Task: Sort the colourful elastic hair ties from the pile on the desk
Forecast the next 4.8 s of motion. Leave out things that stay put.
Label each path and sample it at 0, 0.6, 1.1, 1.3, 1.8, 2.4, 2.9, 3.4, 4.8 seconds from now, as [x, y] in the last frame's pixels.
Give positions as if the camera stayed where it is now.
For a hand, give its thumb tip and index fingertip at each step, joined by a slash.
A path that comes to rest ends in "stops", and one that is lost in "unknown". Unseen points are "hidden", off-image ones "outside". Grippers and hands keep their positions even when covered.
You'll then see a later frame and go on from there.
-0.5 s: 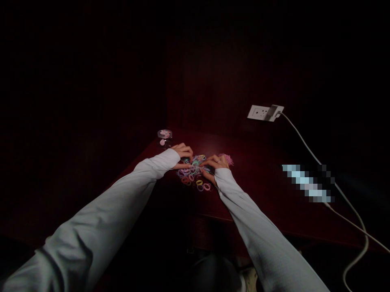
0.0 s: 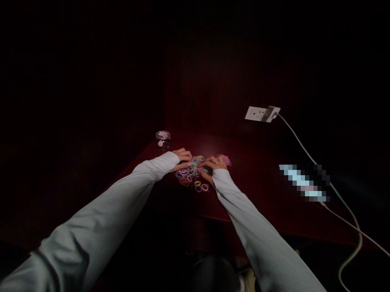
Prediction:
right hand: [198, 169]/[196, 167] [198, 169]/[196, 167] [198, 169]/[196, 168] [198, 168]/[196, 168] [191, 169]/[193, 167] [192, 167]/[192, 166] [189, 172]/[189, 168] [191, 171]/[191, 170] [198, 165]/[199, 165]

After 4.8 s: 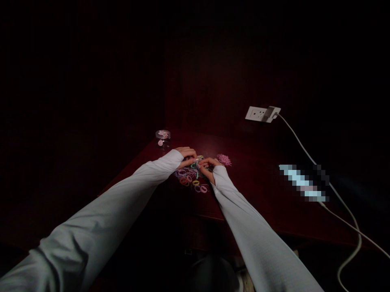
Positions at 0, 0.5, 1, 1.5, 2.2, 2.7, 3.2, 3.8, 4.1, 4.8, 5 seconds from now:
small pink hair tie: [200, 162] [200, 159] [199, 161] [230, 154] [229, 155] [228, 155] hidden hidden hidden hidden hidden
left hand: [196, 160]/[195, 163] [197, 157]/[195, 161] [197, 158]/[196, 160] [194, 160]/[196, 159] [195, 165]/[192, 165] [197, 170]/[191, 170] [197, 162]/[193, 165] [196, 161]/[195, 164] [197, 162]/[195, 165] stops
right hand: [197, 165]/[198, 166] [199, 159]/[198, 162] [197, 161]/[198, 163] [232, 153]/[233, 159] [231, 153]/[228, 156] [229, 153]/[226, 156] [203, 162]/[202, 161] [198, 162]/[197, 163] [195, 164]/[195, 165] [193, 169]/[194, 165] [192, 171]/[195, 161]

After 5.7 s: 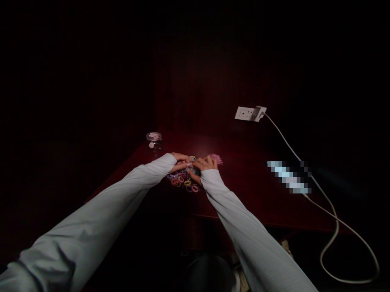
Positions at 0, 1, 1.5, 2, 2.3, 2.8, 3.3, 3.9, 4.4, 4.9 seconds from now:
right hand: [186, 169]/[188, 166] [188, 167]/[188, 167] [188, 167]/[188, 166] [189, 166]/[189, 166] [189, 165]/[189, 165] [189, 165]/[190, 166] [190, 166]/[189, 166] [190, 165]/[190, 167] [191, 166]/[190, 167] [195, 160]/[195, 166]

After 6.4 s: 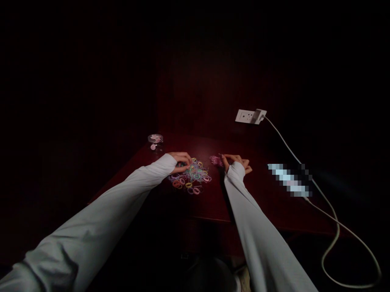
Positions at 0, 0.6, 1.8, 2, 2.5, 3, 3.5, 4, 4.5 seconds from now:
small pink hair tie: hidden hidden [198, 162] [217, 155] [224, 158] [218, 158] hidden hidden hidden
left hand: [190, 167]/[189, 169] [189, 167]/[188, 170] [192, 168]/[188, 170] [192, 174]/[188, 168] [188, 184]/[193, 165] [187, 186]/[194, 169] [188, 176]/[192, 164] [184, 187]/[195, 163] [190, 171]/[193, 164]
right hand: [221, 152]/[220, 157] [226, 150]/[222, 158] [197, 160]/[198, 163] [217, 154]/[217, 158] [225, 154]/[223, 161] [220, 155]/[218, 160] [195, 172]/[196, 165] [189, 185]/[189, 166] [194, 171]/[192, 166]

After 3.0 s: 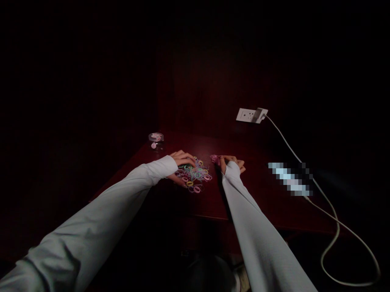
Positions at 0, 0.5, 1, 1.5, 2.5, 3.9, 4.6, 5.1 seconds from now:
left hand: [187, 185]/[194, 168] [188, 175]/[193, 163] [185, 186]/[195, 162] [191, 170]/[194, 163] [190, 158]/[186, 160] [193, 161]/[192, 157] [194, 163]/[198, 158] [193, 174]/[199, 168]
right hand: [220, 154]/[218, 159] [196, 171]/[196, 164] [189, 184]/[189, 165] [194, 170]/[192, 165] [196, 160]/[197, 162] [197, 161]/[199, 161] [193, 161]/[195, 162] [197, 174]/[200, 167]

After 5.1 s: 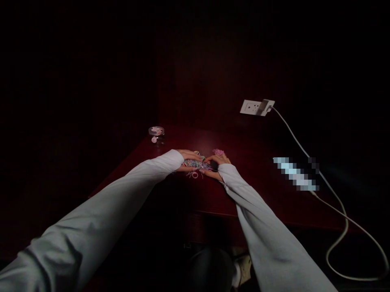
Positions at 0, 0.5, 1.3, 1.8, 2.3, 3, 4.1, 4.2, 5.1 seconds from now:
left hand: [195, 169]/[202, 162] [194, 163]/[199, 160] [194, 162]/[198, 159] [195, 162]/[199, 159] [197, 163]/[201, 161] [198, 161]/[197, 162] stops
right hand: [199, 168]/[202, 162] [198, 168]/[200, 164] [198, 163]/[200, 166] [201, 159]/[203, 162] [202, 160]/[202, 162] [202, 164]/[201, 163] [197, 165]/[195, 163] [197, 164]/[195, 163] [197, 160]/[199, 164]

